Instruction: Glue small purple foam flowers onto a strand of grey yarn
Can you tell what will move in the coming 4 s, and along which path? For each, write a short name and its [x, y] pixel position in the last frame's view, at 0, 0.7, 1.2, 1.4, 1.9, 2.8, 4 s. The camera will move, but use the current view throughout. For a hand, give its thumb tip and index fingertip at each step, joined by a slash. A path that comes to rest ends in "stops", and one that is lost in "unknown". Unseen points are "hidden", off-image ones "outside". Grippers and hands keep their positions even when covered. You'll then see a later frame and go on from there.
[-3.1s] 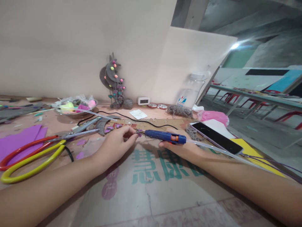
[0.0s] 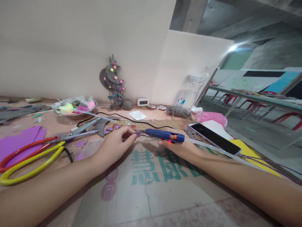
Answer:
blue hot glue gun: [165, 136] [155, 104] [149, 109] stops
right hand: [158, 140]/[161, 141] [153, 110]/[155, 110] [153, 115]/[154, 114] [157, 117]/[157, 116] [146, 141]/[147, 135] [148, 139]/[146, 131] [145, 136]/[146, 141]

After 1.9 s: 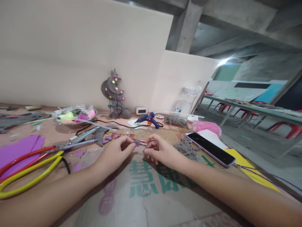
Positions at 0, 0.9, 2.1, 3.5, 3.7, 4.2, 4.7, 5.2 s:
purple foam flower on grey yarn strand: [137, 143] [138, 146] [140, 146] [141, 149] [142, 150] stops
left hand: [135, 144]/[133, 148] [136, 147]/[135, 152] [137, 148]/[135, 152] [139, 149]/[140, 153] [139, 150]/[140, 154] [140, 150]/[142, 155] [144, 153]/[144, 156] [141, 151]/[142, 157]
right hand: [144, 151]/[145, 144] [146, 149]/[143, 141] [143, 146]/[143, 151] [146, 144]/[142, 148] [143, 144]/[143, 150] stops

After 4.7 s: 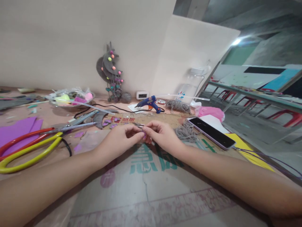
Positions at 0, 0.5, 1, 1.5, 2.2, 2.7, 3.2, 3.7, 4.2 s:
purple foam flower on grey yarn strand: [144, 135] [144, 134] [142, 132] [142, 131] [142, 131] [143, 131] [142, 128] [142, 129] [141, 131]
left hand: [145, 135]/[145, 138] [142, 133]/[143, 139] [141, 132]/[143, 137] [141, 131]/[142, 137] [141, 131]/[143, 137] [141, 130]/[143, 136] [140, 130]/[139, 132] [141, 129]/[143, 130] [140, 129]/[142, 132]
right hand: [143, 128]/[144, 132] [143, 128]/[144, 132] [145, 129]/[139, 128] [143, 129]/[139, 128] [143, 129]/[142, 129] [146, 124]/[142, 127] [145, 126]/[143, 128] [143, 129]/[145, 131] [142, 131]/[144, 133]

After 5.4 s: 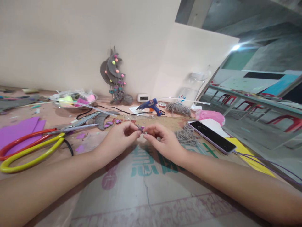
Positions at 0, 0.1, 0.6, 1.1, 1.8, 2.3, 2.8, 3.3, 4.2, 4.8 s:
left hand: [141, 132]/[140, 134] [141, 132]/[140, 134] [142, 132]/[139, 135] [142, 136]/[142, 139] [142, 135]/[143, 134] [142, 134]/[143, 136] [142, 133]/[141, 136] [144, 137]/[144, 140] [140, 132]/[139, 135] [141, 132]/[140, 136]
right hand: [145, 135]/[143, 132] [145, 135]/[143, 131] [150, 129]/[149, 124] [146, 133]/[145, 136] [145, 134]/[143, 136] [145, 135]/[143, 137] [147, 130]/[146, 137] [145, 134]/[145, 137] [146, 133]/[146, 137] [156, 119]/[154, 123]

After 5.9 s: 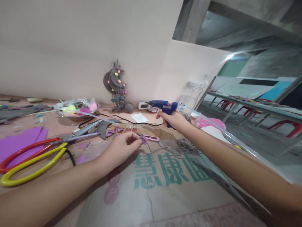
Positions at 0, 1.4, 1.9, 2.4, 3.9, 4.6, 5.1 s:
blue hot glue gun: [163, 107] hidden hidden hidden [149, 112] stops

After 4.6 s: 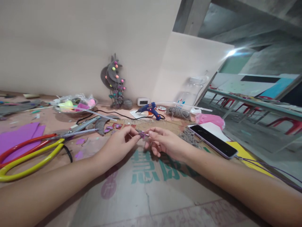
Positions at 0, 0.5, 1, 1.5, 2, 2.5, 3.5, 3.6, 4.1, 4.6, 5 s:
small pink thread snips: [148, 134] [148, 134] [148, 134] [148, 134] [146, 133] [156, 128] [154, 132] [154, 132] [153, 131] [157, 125] [149, 130]
right hand: [147, 131]/[147, 133] [143, 137]/[145, 137] [148, 130]/[147, 133] [156, 124]/[155, 125] [153, 134]/[148, 134] [159, 128]/[156, 127] [158, 132]/[156, 133] [158, 132]/[156, 133] [159, 132]/[156, 132] [160, 127]/[158, 126] [152, 130]/[148, 126]

